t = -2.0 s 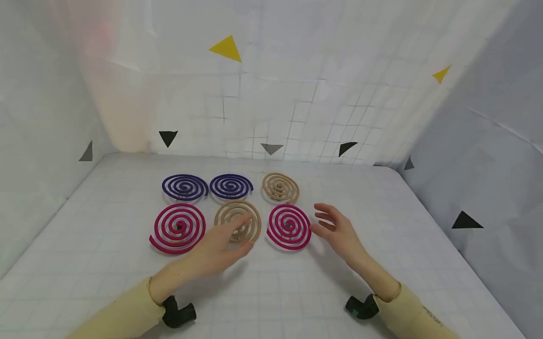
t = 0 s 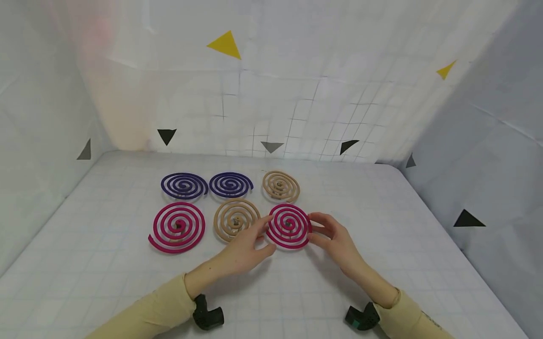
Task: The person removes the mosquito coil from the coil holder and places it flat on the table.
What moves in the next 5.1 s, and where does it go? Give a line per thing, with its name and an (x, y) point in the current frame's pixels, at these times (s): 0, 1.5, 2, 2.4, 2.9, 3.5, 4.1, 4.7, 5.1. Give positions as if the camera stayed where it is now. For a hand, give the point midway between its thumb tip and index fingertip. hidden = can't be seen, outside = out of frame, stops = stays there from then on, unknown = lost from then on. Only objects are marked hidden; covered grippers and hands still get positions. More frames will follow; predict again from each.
pink mosquito coil: (289, 225) (292, 222) (295, 210) (304, 196) (311, 186) (323, 177) (328, 178) (331, 186) (331, 186)
left hand: (280, 231) (279, 228) (284, 218) (297, 202) (307, 189) (321, 179) (327, 178) (329, 186) (331, 189)
right hand: (314, 225) (317, 223) (322, 207) (330, 191) (334, 179) (345, 174) (352, 179) (354, 185) (355, 187)

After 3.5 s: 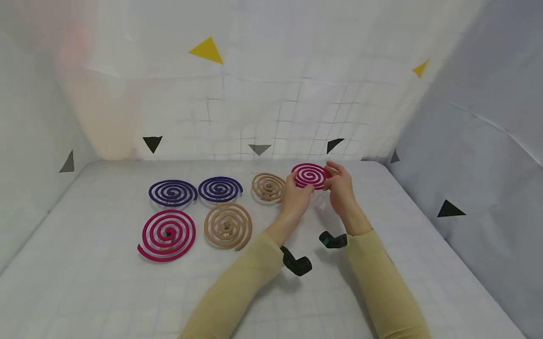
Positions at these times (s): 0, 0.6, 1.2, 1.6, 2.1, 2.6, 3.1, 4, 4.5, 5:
pink mosquito coil: (311, 176) (316, 177) (320, 184) stops
left hand: (309, 178) (315, 177) (317, 185) (319, 188) (321, 189) (323, 187) (321, 188) (319, 188) (316, 188) (315, 185)
right hand: (332, 172) (340, 177) (341, 182) (342, 184) (343, 184) (344, 184) (342, 184) stops

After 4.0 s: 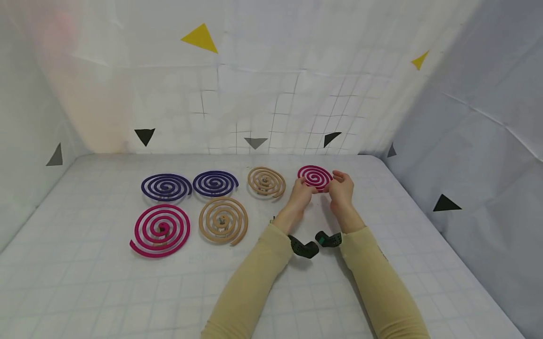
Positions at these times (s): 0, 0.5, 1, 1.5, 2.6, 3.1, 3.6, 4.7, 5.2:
pink mosquito coil: (315, 178) (315, 178) (315, 177) (313, 172) (310, 168) stops
left hand: (316, 183) (313, 183) (312, 180) (311, 176) (313, 172) (298, 175) (269, 178) (261, 180) (261, 181)
right hand: (337, 179) (336, 179) (336, 178) (334, 174) (329, 169) (311, 166) (296, 177) (292, 184) (290, 184)

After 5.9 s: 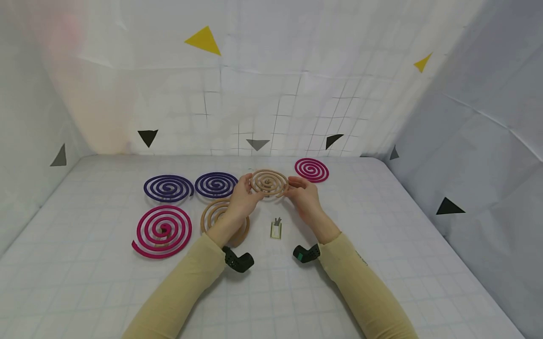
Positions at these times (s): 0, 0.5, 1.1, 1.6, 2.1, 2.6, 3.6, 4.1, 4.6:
tan mosquito coil: (269, 183) (268, 183) (269, 180) (271, 179) (272, 178) (274, 178) (290, 180) (302, 182) (312, 185)
left hand: (262, 183) (263, 184) (263, 182) (264, 182) (265, 182) (265, 183) (281, 186) (294, 189) (308, 192)
right hand: (292, 185) (290, 186) (291, 183) (292, 182) (294, 180) (297, 179) (317, 179) (328, 181) (337, 183)

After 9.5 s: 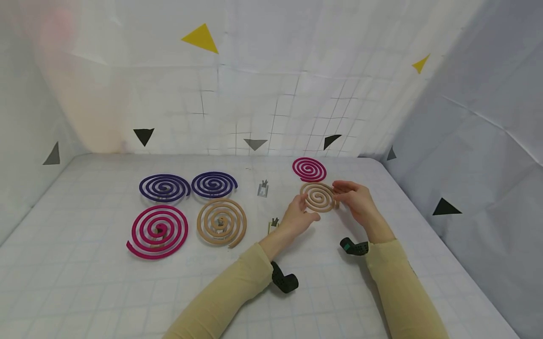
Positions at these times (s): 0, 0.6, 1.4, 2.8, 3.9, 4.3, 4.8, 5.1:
left hand: (319, 204) (318, 196) (221, 203) (212, 219) stops
right hand: (341, 188) (341, 179) (274, 191) (251, 222) (249, 222) (249, 221) (250, 219) (253, 215)

